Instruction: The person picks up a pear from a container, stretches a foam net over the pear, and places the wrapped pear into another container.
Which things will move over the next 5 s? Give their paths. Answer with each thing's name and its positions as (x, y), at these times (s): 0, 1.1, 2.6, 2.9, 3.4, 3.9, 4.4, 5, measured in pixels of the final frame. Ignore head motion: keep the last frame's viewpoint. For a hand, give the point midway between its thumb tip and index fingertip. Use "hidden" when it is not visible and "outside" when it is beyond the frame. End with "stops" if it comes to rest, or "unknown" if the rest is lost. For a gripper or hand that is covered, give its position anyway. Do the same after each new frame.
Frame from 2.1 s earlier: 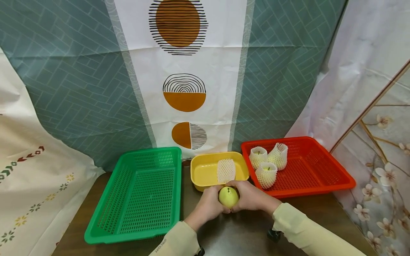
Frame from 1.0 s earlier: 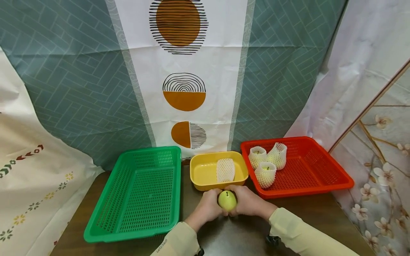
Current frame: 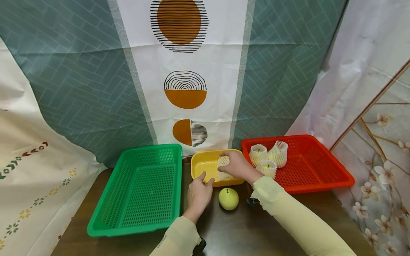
white foam net sleeve: (224, 167) (224, 169) (223, 163) (222, 161) (215, 164) (201, 150) (214, 155) (217, 162)
left hand: (207, 175) (204, 178) (203, 178) (203, 173) (210, 169) (198, 159) (212, 168) (210, 164)
right hand: (216, 162) (222, 174) (224, 165) (222, 163) (215, 166) (215, 171) (215, 162) (218, 162)

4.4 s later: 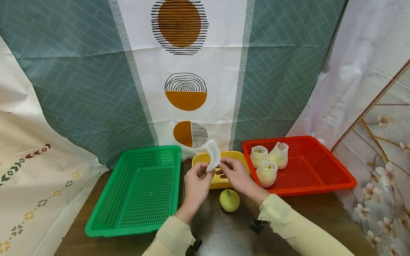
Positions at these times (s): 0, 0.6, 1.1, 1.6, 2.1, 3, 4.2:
white foam net sleeve: (213, 156) (217, 162) (219, 173) (218, 180) (224, 179) (226, 181) (229, 196)
left hand: (211, 168) (210, 164) (212, 167) (213, 164) (216, 167) (216, 176) (219, 193)
right hand: (215, 163) (218, 163) (217, 164) (217, 162) (219, 161) (231, 168) (234, 189)

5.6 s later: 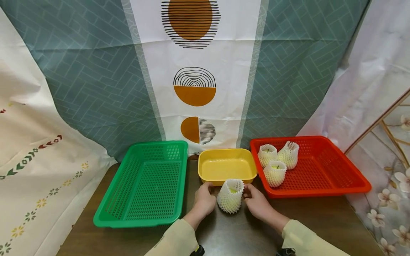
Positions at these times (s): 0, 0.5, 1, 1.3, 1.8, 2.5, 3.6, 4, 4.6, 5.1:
yellow-green pear: (229, 200) (231, 199) (231, 198) (230, 198) (230, 198) (230, 170) (225, 168) (222, 169) (226, 170) (223, 175)
white foam net sleeve: (230, 197) (231, 195) (230, 196) (230, 196) (230, 196) (231, 166) (224, 166) (221, 167) (226, 169) (222, 174)
left hand: (211, 191) (227, 192) (226, 199) (227, 200) (226, 199) (216, 166) (214, 167) (210, 163) (212, 167) (212, 171)
right hand: (240, 193) (228, 196) (227, 199) (226, 200) (226, 200) (227, 170) (224, 170) (222, 171) (231, 160) (228, 166)

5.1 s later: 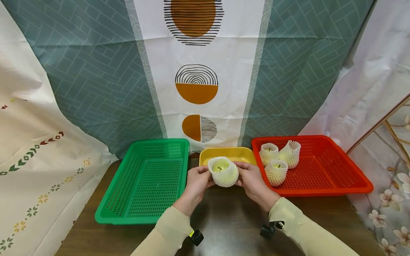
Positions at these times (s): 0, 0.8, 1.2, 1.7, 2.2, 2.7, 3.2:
yellow-green pear: (225, 174) (227, 165) (225, 160) (218, 152) (218, 149) (220, 149) (230, 154)
white foam net sleeve: (224, 172) (227, 162) (224, 156) (217, 148) (218, 146) (221, 145) (231, 150)
left hand: (213, 169) (218, 163) (222, 160) (210, 152) (205, 150) (207, 148) (215, 151)
right hand: (230, 165) (232, 162) (230, 160) (229, 149) (222, 149) (227, 148) (228, 154)

